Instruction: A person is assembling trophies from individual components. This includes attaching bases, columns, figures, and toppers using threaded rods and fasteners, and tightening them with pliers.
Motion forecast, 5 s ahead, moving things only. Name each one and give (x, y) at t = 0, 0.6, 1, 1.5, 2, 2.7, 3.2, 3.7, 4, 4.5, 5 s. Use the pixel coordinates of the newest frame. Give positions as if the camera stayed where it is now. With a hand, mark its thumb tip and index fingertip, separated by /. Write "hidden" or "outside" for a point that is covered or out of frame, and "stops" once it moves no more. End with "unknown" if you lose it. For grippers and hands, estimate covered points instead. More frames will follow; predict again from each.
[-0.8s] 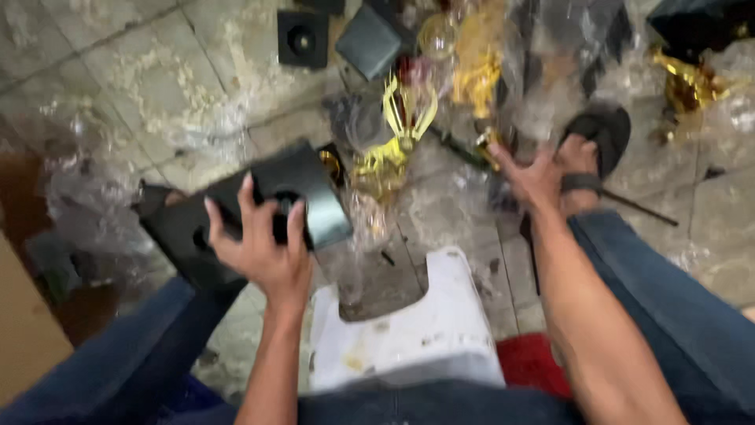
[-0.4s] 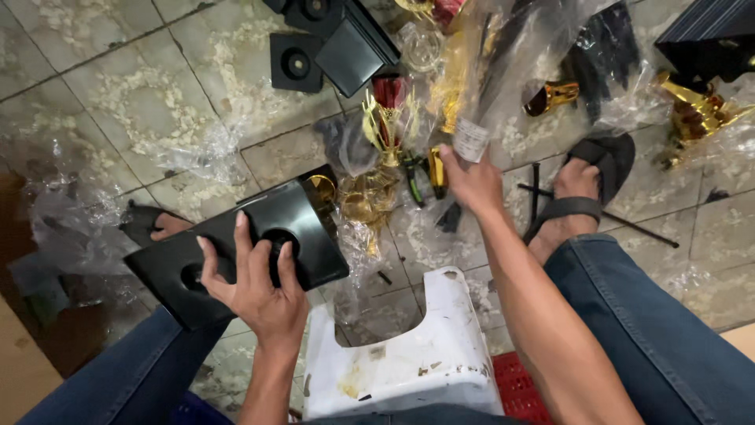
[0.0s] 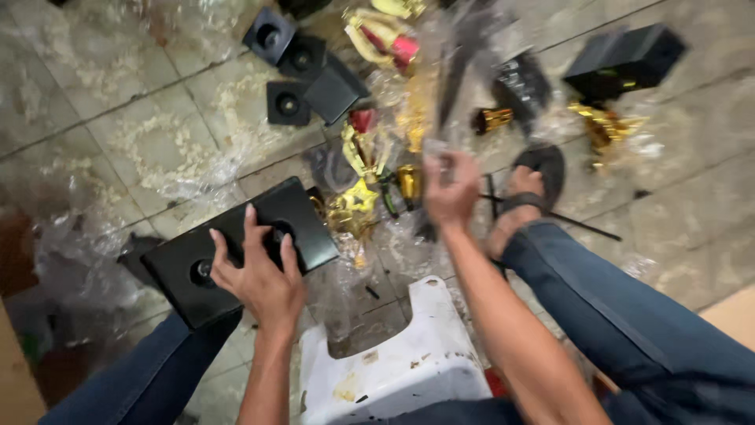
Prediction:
black rectangular trophy base: (241, 251) (221, 248) (238, 246) (237, 244) (235, 247) (244, 240) (245, 240) (244, 247) (244, 245) (246, 242) (254, 237)
left hand: (285, 242)/(269, 235) (294, 252)/(220, 217) (286, 254)/(234, 220) (272, 257)/(230, 222) (280, 256)/(228, 220) (293, 270)/(231, 223) (301, 261)/(226, 223) (302, 258)/(229, 227) (305, 264)/(233, 225) (307, 261)/(228, 227) (308, 262)/(234, 224)
right hand: (432, 165)/(440, 163) (269, 235)/(269, 227) (277, 233)/(282, 235) (255, 242)/(228, 217) (247, 242)/(243, 220) (276, 221)/(286, 215) (278, 224)/(309, 228) (292, 253)/(307, 232) (277, 235)/(308, 235) (307, 241)/(294, 228) (285, 221)/(319, 221)

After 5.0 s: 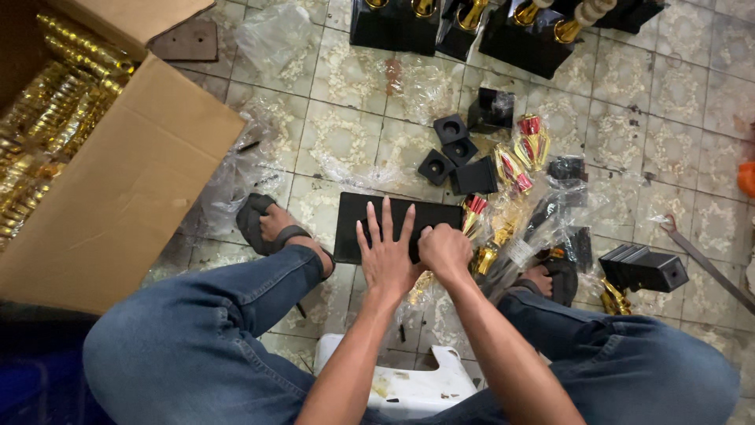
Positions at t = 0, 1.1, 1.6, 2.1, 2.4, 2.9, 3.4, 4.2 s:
left hand: (427, 269)/(413, 213) (432, 266)/(424, 253) (431, 273)/(430, 247) (431, 274)/(424, 251) (434, 269)/(421, 238) (431, 271)/(405, 216) stops
right hand: (425, 235)/(436, 250) (425, 244)/(438, 256) (443, 244)/(432, 235) (427, 257)/(432, 252) (438, 253)/(443, 247) (434, 257)/(434, 248) (428, 243)/(443, 260) (430, 241)/(449, 248)

